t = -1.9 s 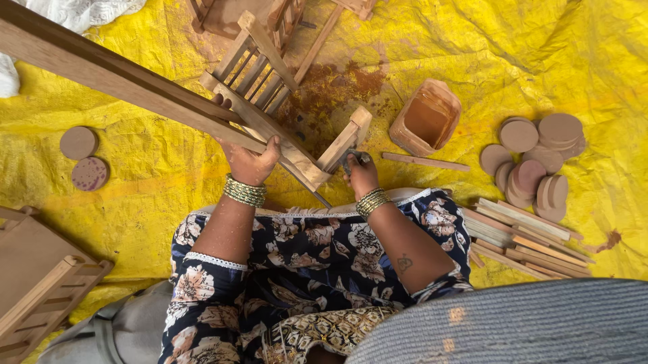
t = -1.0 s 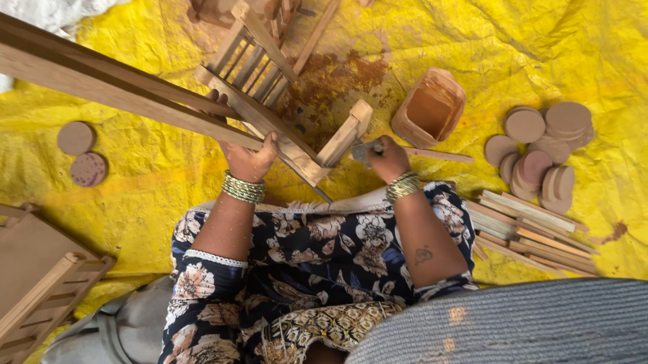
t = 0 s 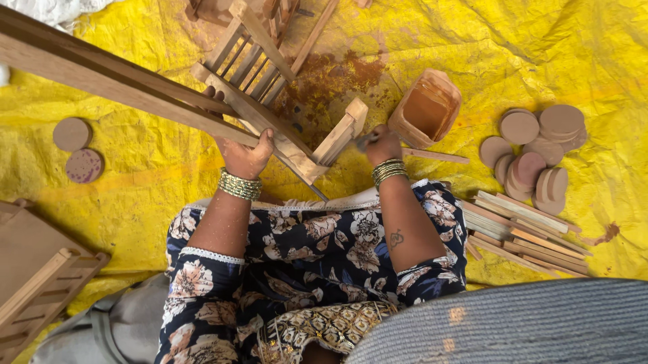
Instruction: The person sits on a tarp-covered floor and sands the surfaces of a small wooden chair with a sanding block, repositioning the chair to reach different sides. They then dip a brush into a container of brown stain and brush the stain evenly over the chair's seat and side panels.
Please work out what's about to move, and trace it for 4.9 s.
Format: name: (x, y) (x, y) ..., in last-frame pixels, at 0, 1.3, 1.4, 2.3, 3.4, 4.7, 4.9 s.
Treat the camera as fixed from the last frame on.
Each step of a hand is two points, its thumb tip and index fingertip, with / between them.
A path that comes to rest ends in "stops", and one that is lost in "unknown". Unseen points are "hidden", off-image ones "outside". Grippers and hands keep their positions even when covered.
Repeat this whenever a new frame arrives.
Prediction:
small pale wooden cart-like chair with long poles: (271, 127) (278, 114) (281, 111) (269, 109) (283, 107) (279, 95) (276, 94)
folded gray sandpaper: (366, 141) (358, 115) (369, 119) (376, 127) (354, 156) (345, 143) (345, 146)
left hand: (270, 130)/(221, 103) (293, 120)/(234, 100) (295, 118)/(231, 93) (288, 127)/(254, 104) (269, 133)/(212, 74) (257, 117)/(244, 99) (252, 117)/(234, 100)
right hand: (366, 135)/(371, 131) (371, 137)/(368, 118) (376, 130)/(375, 114) (372, 133)/(380, 119) (344, 162)/(350, 136) (340, 147)/(337, 131) (338, 160)/(339, 135)

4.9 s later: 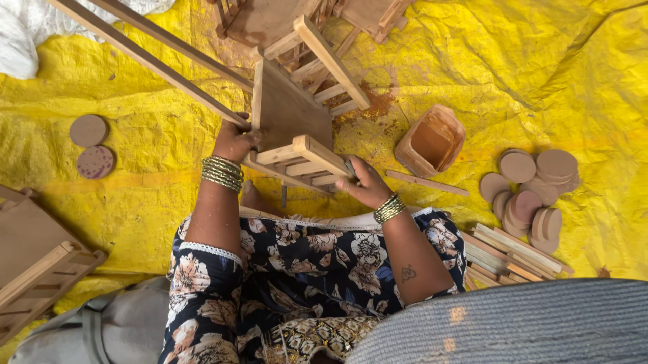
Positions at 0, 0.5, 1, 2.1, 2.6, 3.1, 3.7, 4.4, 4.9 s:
small pale wooden cart-like chair with long poles: (289, 113) (290, 116) (318, 130) (321, 125) (325, 121) (311, 115) (310, 114) (299, 118) (291, 118)
folded gray sandpaper: (349, 169) (356, 179) (364, 152) (359, 79) (342, 126) (301, 115) hidden hidden (357, 126)
left hand: (262, 132)/(247, 115) (261, 143)/(241, 122) (281, 159)/(268, 119) (293, 156)/(284, 121) (296, 157)/(288, 124) (276, 143)/(274, 109) (271, 139)/(269, 110) (256, 141)/(252, 109) (248, 132)/(240, 112)
right hand: (341, 181)/(344, 158) (355, 192)/(350, 163) (358, 161)/(362, 140) (354, 77)/(362, 67) (347, 141)/(333, 125) (319, 121)/(304, 112) (354, 168)/(345, 171) (342, 173)/(339, 177) (355, 124)/(360, 117)

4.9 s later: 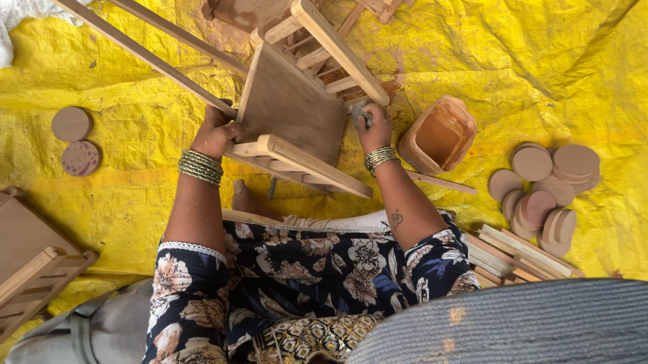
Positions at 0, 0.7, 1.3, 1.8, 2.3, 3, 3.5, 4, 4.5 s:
folded gray sandpaper: (360, 113) (338, 109) hidden hidden (341, 108) (336, 107) (326, 99) (300, 139) (328, 152)
left hand: (243, 122)/(235, 99) (248, 131)/(235, 109) (250, 129)/(238, 108) (248, 129)/(235, 109) (246, 127)/(233, 109) (247, 133)/(239, 111) (247, 135)/(237, 113) (249, 126)/(241, 111) (250, 122)/(240, 109)
right hand: (358, 111)/(364, 103) (335, 120)/(330, 112) (352, 107)/(351, 100) (362, 107)/(361, 106) (344, 121)/(335, 116) (341, 117)/(329, 92) (336, 119)/(322, 103) (299, 154)/(290, 133) (328, 159)/(328, 148)

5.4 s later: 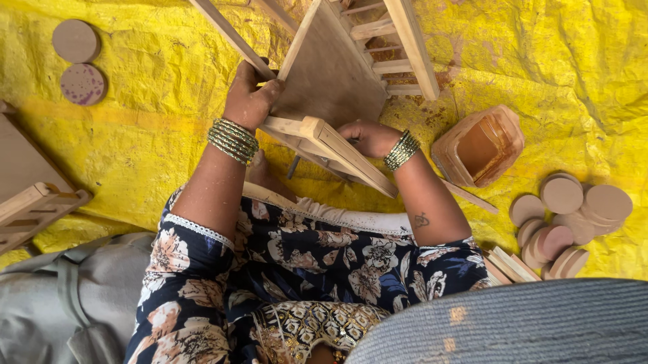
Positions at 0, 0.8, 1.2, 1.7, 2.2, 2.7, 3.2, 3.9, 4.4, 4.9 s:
small pale wooden cart-like chair with long poles: (326, 73) (325, 74) (325, 73) (323, 74) (322, 80) (327, 77) (338, 75) (367, 96) (366, 106) (360, 105)
folded gray sandpaper: hidden (344, 130) (339, 137) (358, 127) (344, 130) (368, 137) (391, 143) (437, 158) (429, 173) (410, 176)
left hand: (278, 84)/(267, 67) (276, 84)/(264, 65) (273, 85)/(262, 65) (271, 84)/(259, 64) (270, 88)/(257, 65) (278, 76)/(269, 59) (298, 55)/(291, 47) (370, 128)/(364, 59) (369, 145)/(384, 98) (327, 45)/(308, 9)
right hand: (342, 151)/(332, 144) (333, 149)/(329, 135) (332, 155)/(327, 137) (354, 135)/(359, 123) (344, 143)/(342, 135) (361, 154)/(359, 140) (382, 148)/(380, 142) (421, 139)/(432, 136) (420, 157)/(428, 148) (387, 154)/(424, 147)

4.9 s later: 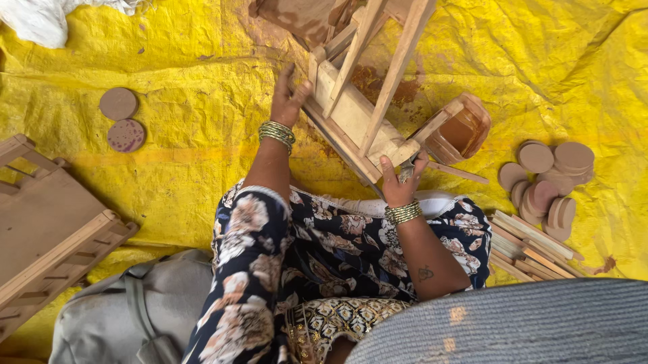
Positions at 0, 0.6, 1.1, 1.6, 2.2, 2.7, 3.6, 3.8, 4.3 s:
small pale wooden cart-like chair with long poles: (352, 119) (367, 127) (370, 121) (366, 114) (373, 107) (369, 121) (359, 116) (363, 113) (363, 113)
folded gray sandpaper: (407, 172) (435, 174) (456, 106) (438, 117) (453, 116) (441, 127) (431, 133) (432, 131) hidden
left hand: (317, 77)/(296, 55) (323, 86)/(313, 80) (322, 84)/(307, 88) (310, 106)/(301, 82) (293, 88)/(310, 80) (300, 98)/(310, 96) (298, 87)/(273, 98) (305, 103)/(280, 93) (293, 87)/(284, 82)
right hand: (383, 158)/(413, 145) (411, 164)/(435, 152) (430, 108)/(443, 90) (432, 115)/(421, 112) (445, 118)/(448, 107) (433, 122)/(432, 120) (432, 134)/(433, 123) (433, 143)/(443, 127) (298, 163)/(294, 156)

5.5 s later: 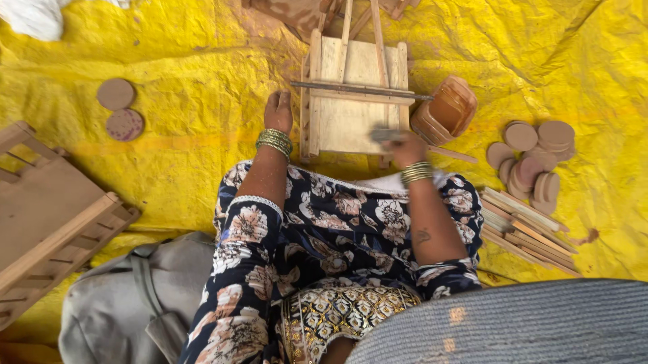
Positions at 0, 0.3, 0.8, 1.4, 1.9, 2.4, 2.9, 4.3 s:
folded gray sandpaper: (385, 135) (402, 152) (329, 160) (399, 158) (341, 150) (388, 155) (354, 152) (511, 195)
left hand: (288, 82)/(285, 82) (298, 83)/(296, 86) (323, 130)/(310, 124) (324, 130)/(312, 126) (325, 128)/(317, 123) (330, 127)/(315, 118) (327, 129)/(307, 142) (313, 111)/(303, 97)
right hand: (379, 140)/(387, 132) (399, 156)/(409, 162) (337, 167)/(339, 166) (396, 161)/(407, 166) (338, 152)/(346, 148) (383, 154)/(392, 159) (363, 149)/(364, 148) (506, 190)/(518, 203)

